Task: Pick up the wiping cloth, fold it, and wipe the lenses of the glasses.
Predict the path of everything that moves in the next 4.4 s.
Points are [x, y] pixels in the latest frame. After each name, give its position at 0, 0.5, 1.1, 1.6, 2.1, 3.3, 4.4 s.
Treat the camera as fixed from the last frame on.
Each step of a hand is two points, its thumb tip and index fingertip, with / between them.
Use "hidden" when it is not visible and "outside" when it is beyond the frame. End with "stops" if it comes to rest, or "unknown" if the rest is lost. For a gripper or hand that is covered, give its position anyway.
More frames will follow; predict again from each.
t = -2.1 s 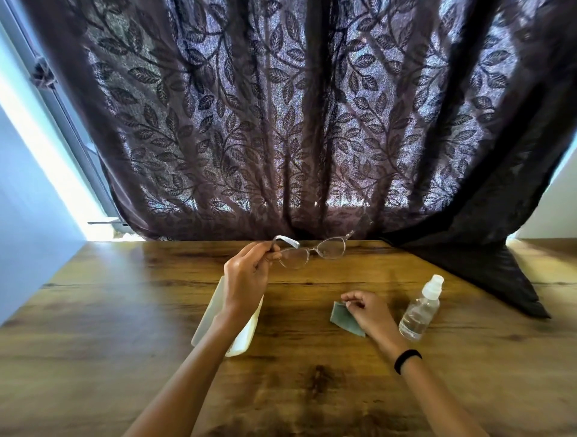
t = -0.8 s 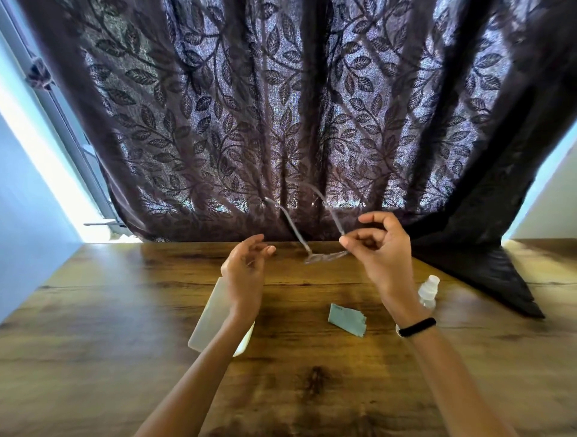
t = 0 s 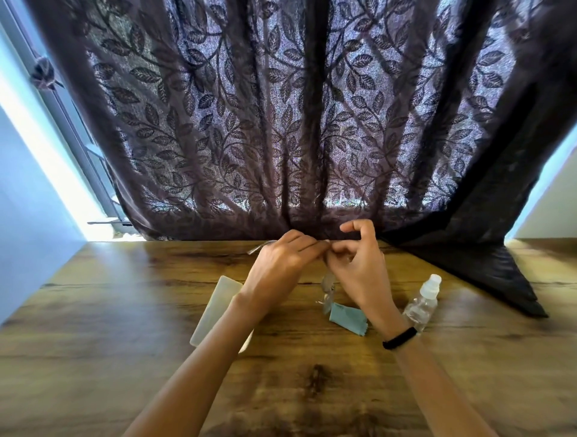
clear-framed eyeglasses: [327, 288] [309, 264] [311, 227] [309, 213] [322, 227] [318, 217] [328, 218]
teal wiping cloth: [349, 319] [349, 319] [338, 315] [344, 314] [354, 238] [293, 226] [288, 222]
left hand: [313, 254]/[325, 240] [273, 235]/[285, 219] [272, 234]/[273, 223] [266, 227]/[279, 232] [275, 237]/[288, 239] [272, 238]/[278, 226] [277, 240]/[286, 245]
right hand: [322, 249]/[340, 229] [359, 270]/[356, 267] [331, 318]/[331, 297] [342, 304]/[340, 299] [366, 223]/[362, 217] [304, 263]/[295, 227] [311, 248]/[284, 220]

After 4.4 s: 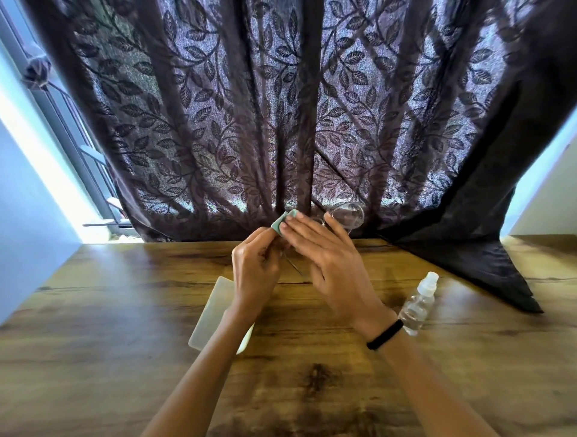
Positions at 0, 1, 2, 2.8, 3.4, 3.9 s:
clear-framed eyeglasses: [325, 217] [314, 218] [315, 219] [308, 214] [308, 225] [318, 222]
teal wiping cloth: [285, 222] [327, 200] [319, 210] [313, 209] [306, 207] [337, 211]
left hand: [275, 240]/[283, 244] [269, 229]/[276, 218] [276, 227]/[282, 208] [268, 222]/[277, 214] [268, 230]/[274, 217] [270, 230]/[274, 213]
right hand: [308, 247]/[282, 220] [334, 231]/[332, 198] [313, 245]/[311, 209] [312, 239]/[315, 203] [298, 246]/[309, 204] [333, 236]/[341, 200]

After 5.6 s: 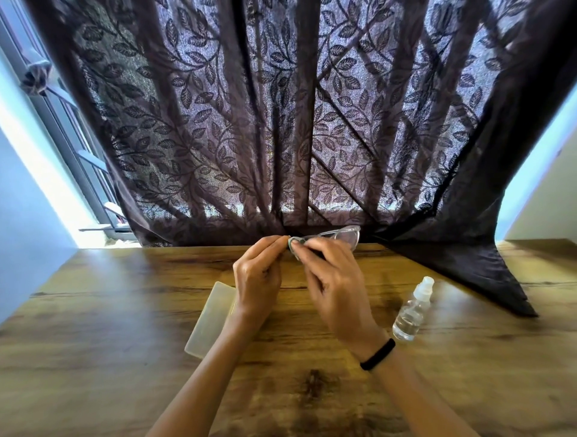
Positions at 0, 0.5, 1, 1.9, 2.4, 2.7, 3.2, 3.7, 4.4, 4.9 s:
clear-framed eyeglasses: [325, 237] [319, 236] [314, 238] [309, 238] [305, 235] [305, 238] [304, 251] [303, 256] [283, 239] [283, 245]
teal wiping cloth: [295, 245] [354, 234] [322, 245] [366, 233] [349, 240] [351, 248] [346, 270] [342, 281] [334, 306] [336, 320]
left hand: [272, 245]/[285, 235] [257, 247]/[271, 229] [257, 248]/[271, 230] [259, 248]/[271, 239] [261, 247]/[271, 242] [266, 250]/[277, 251] [265, 256]/[275, 256] [262, 260]/[272, 259] [248, 251]/[259, 252] [246, 255]/[257, 255]
right hand: [306, 255]/[297, 235] [362, 237]/[361, 220] [326, 254]/[319, 236] [362, 223]/[365, 209] [354, 231]/[344, 215] [349, 238]/[348, 224] [345, 257]/[347, 245] [344, 270]/[347, 260] [338, 298]/[341, 290] [338, 312]/[338, 307]

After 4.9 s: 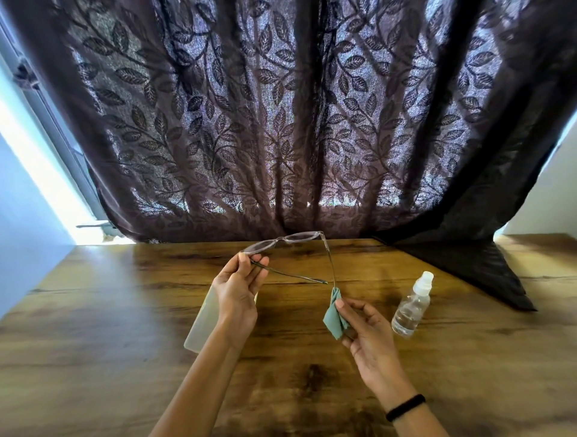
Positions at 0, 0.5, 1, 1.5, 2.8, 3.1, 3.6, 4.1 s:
clear-framed eyeglasses: [281, 241] [280, 239] [301, 276] [291, 271] [297, 294] [292, 293] [273, 307] [286, 296]
teal wiping cloth: [335, 315] [359, 283] [340, 278] [339, 277] [329, 266] [348, 269] [334, 264] [310, 286]
left hand: [245, 250]/[256, 251] [253, 268]/[260, 263] [297, 262]/[311, 244] [282, 260]/[288, 250] [264, 247]/[270, 242] [258, 246]/[261, 240] [266, 236]/[269, 231] [277, 229]/[282, 227]
right hand: [337, 308]/[337, 302] [358, 274]/[358, 270] [335, 264]/[332, 263] [338, 264]/[334, 259] [322, 270]/[321, 257] [345, 260]/[351, 251] [334, 282]/[333, 271] [325, 308]/[314, 292]

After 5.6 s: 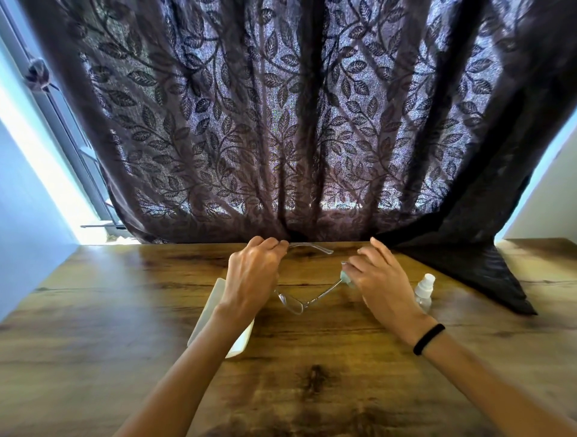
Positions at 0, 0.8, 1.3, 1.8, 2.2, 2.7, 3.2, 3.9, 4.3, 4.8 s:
clear-framed eyeglasses: [284, 297] [287, 319] [297, 307] [311, 302] [316, 281] [303, 259] [301, 260] [311, 275] stops
teal wiping cloth: [346, 276] [380, 218] [362, 244] [359, 244] [358, 261] [366, 294] [361, 315] stops
left hand: [267, 264]/[281, 245] [278, 256]/[287, 250] [271, 242]/[275, 240] [273, 240]/[279, 237] [266, 238]/[269, 233] [262, 237]/[265, 231] [263, 241]/[266, 234] [267, 244]/[267, 232] [275, 246]/[277, 227] [272, 244]/[269, 222]
right hand: [362, 278]/[351, 270] [383, 221]/[387, 206] [368, 250]/[367, 233] [358, 246]/[362, 230] [357, 263]/[359, 253] [371, 295]/[371, 280] [355, 250]/[356, 238] [343, 255]/[344, 239] [348, 269]/[333, 261] [348, 267]/[345, 260]

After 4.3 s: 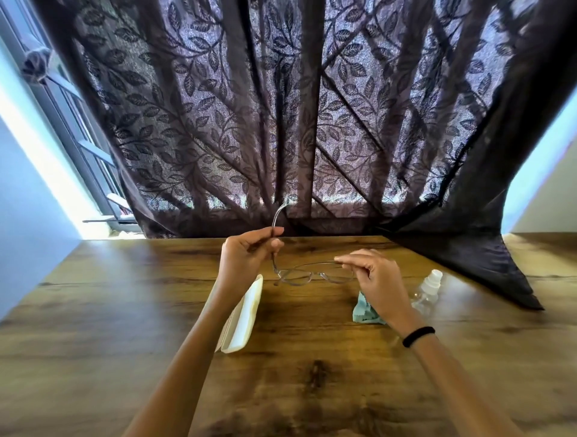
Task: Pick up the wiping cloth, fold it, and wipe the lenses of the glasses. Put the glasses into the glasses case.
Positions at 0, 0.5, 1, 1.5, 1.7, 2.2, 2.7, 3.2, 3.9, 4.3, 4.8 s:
clear-framed eyeglasses: [316, 275] [314, 273] [313, 276] [306, 274] [291, 277] [239, 292] [233, 303] [245, 307] [247, 309] [244, 308] [248, 303]
left hand: [276, 241]/[278, 222] [273, 239]/[270, 217] [306, 275]/[310, 266] [298, 282]/[301, 274] [286, 290]/[288, 285] [214, 320]/[205, 312] [223, 332]/[222, 329] [247, 339]/[243, 334] [249, 345]/[243, 341] [239, 343]/[234, 335] [295, 313]/[295, 306]
right hand: [350, 264]/[335, 256] [351, 263]/[348, 255] [343, 265]/[343, 259] [334, 271]/[332, 261] [324, 269]/[324, 265] [276, 266]/[275, 262] [253, 268]/[249, 268] [261, 277]/[257, 275] [265, 278]/[260, 279] [263, 275]/[259, 273] [349, 292]/[341, 288]

